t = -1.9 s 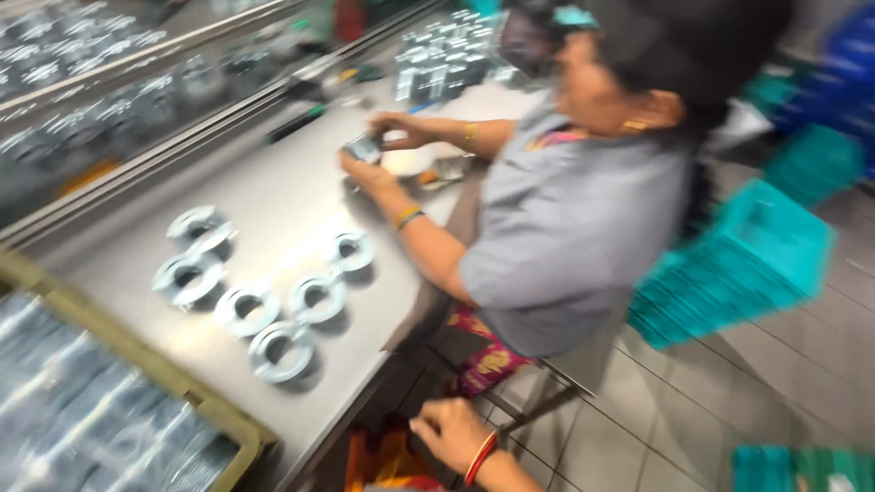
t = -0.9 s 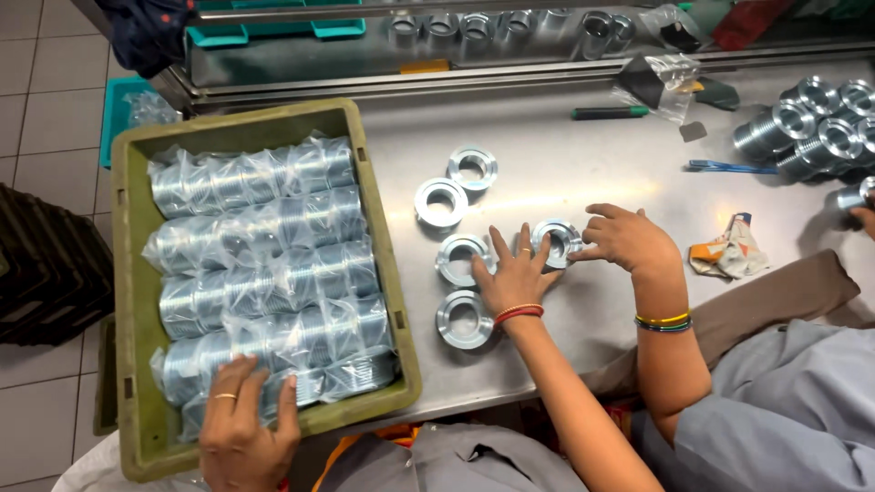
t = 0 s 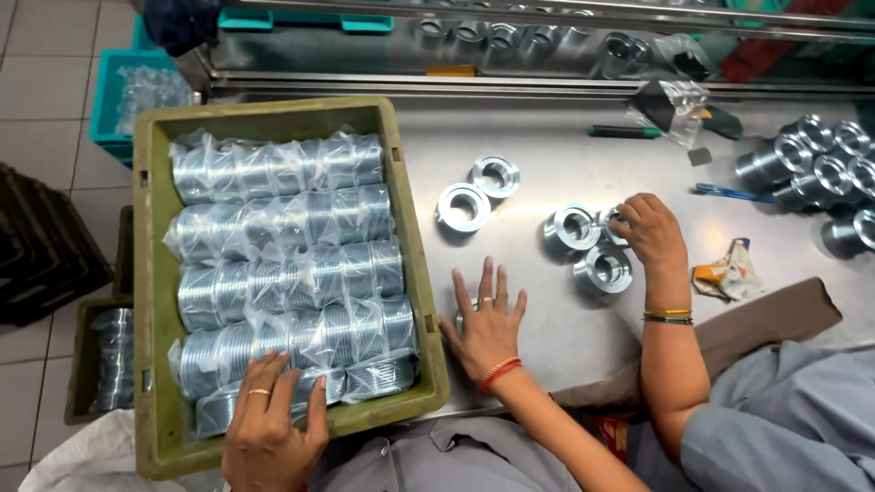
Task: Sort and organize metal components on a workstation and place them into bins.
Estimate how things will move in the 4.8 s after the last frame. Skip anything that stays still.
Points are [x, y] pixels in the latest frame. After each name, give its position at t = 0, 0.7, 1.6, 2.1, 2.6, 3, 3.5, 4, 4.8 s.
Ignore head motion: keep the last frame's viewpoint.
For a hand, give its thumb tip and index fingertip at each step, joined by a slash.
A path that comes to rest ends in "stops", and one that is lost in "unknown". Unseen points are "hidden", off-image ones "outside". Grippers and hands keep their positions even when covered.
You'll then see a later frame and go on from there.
silver metal pulley: [395, 324] [396, 323] [393, 301] [376, 298] [363, 311] [359, 326] [519, 307] [518, 340] [505, 355]
silver metal pulley: [360, 331] [360, 331] [360, 331] [360, 331] [360, 331] [360, 331] [360, 331] [367, 330] [371, 314]
bunch of clear plastic bags: hidden hidden [386, 305] [374, 300] [365, 309] [356, 322] [282, 340] [280, 341] [341, 369]
left hand: [317, 381]/[297, 371] [377, 304]/[372, 286] [376, 279]/[380, 299] [373, 302]/[381, 296] [384, 320]/[373, 307] [336, 306]/[325, 310] [230, 280]/[228, 311] [362, 312]/[347, 304] [352, 293]/[357, 315]
right hand: [439, 318]/[457, 268] [451, 233]/[457, 194] [397, 341]/[411, 265] [388, 328]/[404, 260] [384, 345]/[389, 267] [371, 338]/[377, 277] [520, 318]/[530, 277] [523, 326]/[523, 305] [376, 339]/[376, 282]

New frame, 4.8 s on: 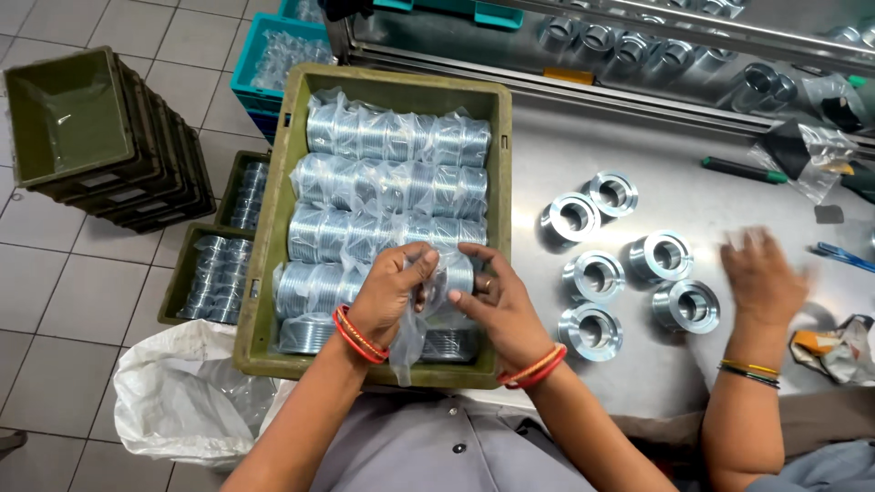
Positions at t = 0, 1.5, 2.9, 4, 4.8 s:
silver metal pulley: [448, 277] [534, 309] [566, 288] stops
silver metal pulley: hidden [411, 295] [438, 276] [559, 343] [561, 343]
silver metal pulley: [448, 344] [448, 344] [448, 344] [454, 336] [459, 290]
bunch of clear plastic bags: [410, 321] [291, 342] [400, 320] [405, 353] [418, 314]
left hand: [436, 254]/[435, 276] [382, 298]/[386, 271] [404, 277]/[391, 282] [459, 354]/[438, 318] [439, 259]/[443, 266]
right hand: [448, 302]/[457, 252] [539, 299]/[549, 281] [463, 262]/[454, 241] [543, 369]/[551, 344] [474, 288]/[472, 257]

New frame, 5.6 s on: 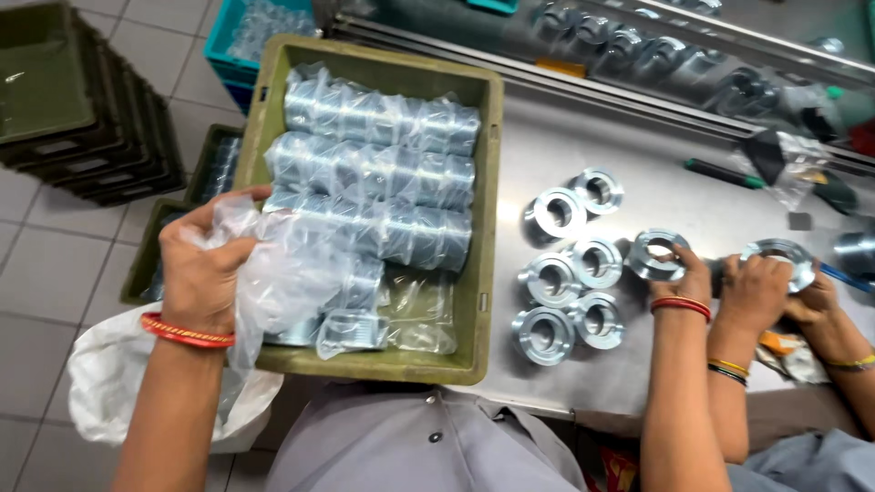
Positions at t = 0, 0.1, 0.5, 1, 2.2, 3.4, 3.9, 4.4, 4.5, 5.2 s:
silver metal pulley: [350, 332] [350, 332] [350, 332] [356, 325] [428, 279] [640, 287] [645, 289] [649, 291] stops
bunch of clear plastic bags: [280, 273] [278, 277] [259, 291] [272, 299] [340, 296] [368, 264] [389, 259] [329, 239] [300, 242] [295, 253]
left hand: [271, 248]/[269, 204] [251, 251]/[261, 202] [235, 249]/[229, 231] [284, 246]/[265, 239] [364, 236]/[357, 242] [345, 204]/[354, 215] [378, 204]/[378, 219] [317, 183]/[316, 191] [294, 178]/[293, 179] [262, 237]/[279, 198]
right hand: [673, 244]/[677, 243] [674, 247]/[682, 247] [667, 250]/[685, 256] [381, 335]/[380, 296] [448, 279]/[461, 253] [651, 287]/[667, 266] unknown

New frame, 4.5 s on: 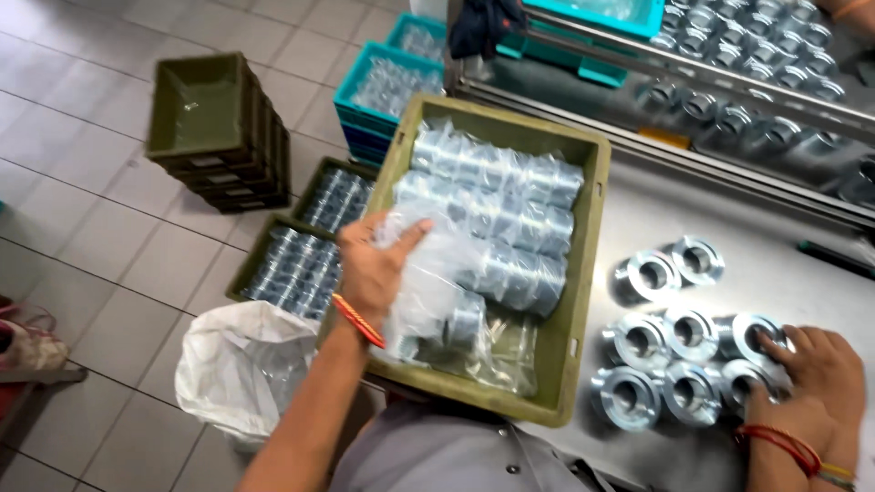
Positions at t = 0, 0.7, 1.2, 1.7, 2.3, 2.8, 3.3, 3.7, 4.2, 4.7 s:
silver metal pulley: [463, 321] [468, 319] [520, 291] [525, 289] [806, 299] [774, 322] [729, 321] [729, 321] [729, 321] hidden
silver metal pulley: hidden hidden hidden hidden [441, 314] [441, 314] [441, 314] [446, 309] [500, 276] [506, 280]
bunch of clear plastic bags: [427, 280] [423, 289] [465, 348] [474, 339] [414, 280] [362, 281] [350, 286] [382, 308] [438, 344] [459, 347]
left hand: [433, 227]/[428, 227] [398, 272]/[420, 242] [512, 303]/[490, 305] [495, 289]/[489, 297] [393, 245]/[396, 247] [332, 232]/[323, 232] [340, 268]/[321, 230] [355, 280]/[374, 259] [489, 294]/[448, 299] [484, 283]/[482, 289]
right hand: [738, 372]/[729, 336] [476, 331]/[482, 291] [518, 321]/[545, 271] [523, 312]/[543, 271] [790, 293]/[805, 282] [778, 315]/[787, 318] [723, 295]/[747, 279] [445, 309]/[449, 309] [491, 314]/[487, 297] [499, 312]/[506, 292]

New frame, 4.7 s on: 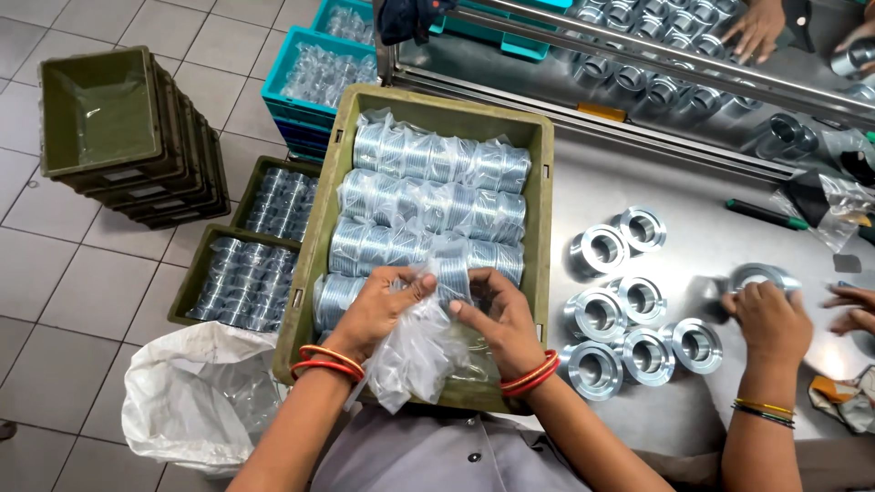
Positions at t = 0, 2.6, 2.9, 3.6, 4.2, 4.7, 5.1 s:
silver metal pulley: [448, 277] hidden hidden [714, 300] stops
silver metal pulley: hidden hidden hidden [369, 312] [408, 313] [429, 309] [440, 314]
bunch of clear plastic bags: [413, 348] [219, 396] [216, 403] stops
crumpled clear plastic bags: hidden hidden hidden [370, 312] [403, 304] [421, 304] [431, 307]
left hand: [429, 281]/[430, 286] [202, 392]/[189, 399] [163, 373]/[157, 375] [179, 307]/[185, 303] [427, 307]/[434, 298] [413, 289]/[445, 307] [425, 291]/[424, 298]

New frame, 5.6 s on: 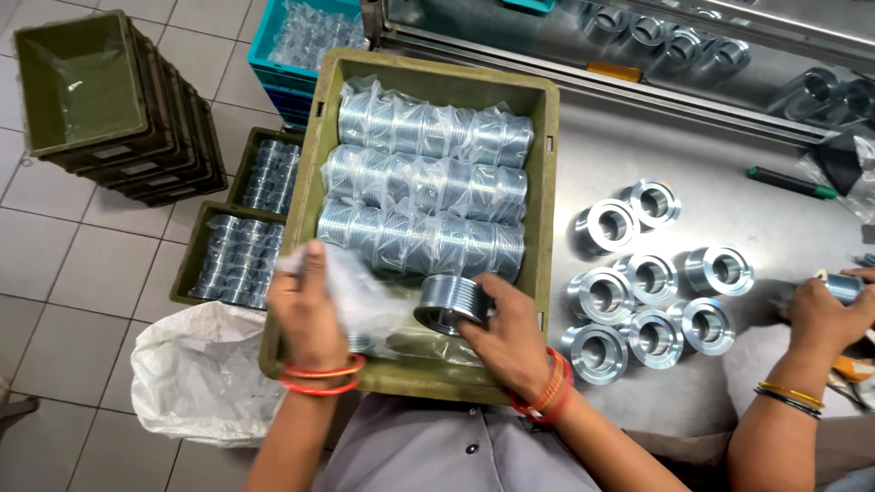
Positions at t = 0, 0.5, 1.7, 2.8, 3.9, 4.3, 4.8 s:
silver metal pulley: [453, 303] [585, 244] [562, 253] stops
silver metal pulley: hidden hidden [465, 274] [487, 283] [566, 171] [569, 186] [569, 186]
silver metal pulley: [355, 339] [355, 339] [355, 339] hidden [359, 297] [389, 297] [417, 306]
crumpled clear plastic bags: [349, 290] [318, 308] [421, 315] [355, 296] [358, 336] [362, 345] [390, 349]
left hand: [321, 246]/[334, 266] [295, 310]/[317, 275] [434, 285]/[435, 252] [313, 268]/[308, 258] [361, 291]/[344, 285] [376, 286]/[365, 293] [397, 310]/[387, 308]
right hand: [464, 318]/[467, 294] [611, 235]/[613, 207] [452, 302]/[448, 276] [485, 303]/[501, 248] [569, 169]/[573, 155] [461, 268]/[454, 245] [440, 299]/[433, 275]

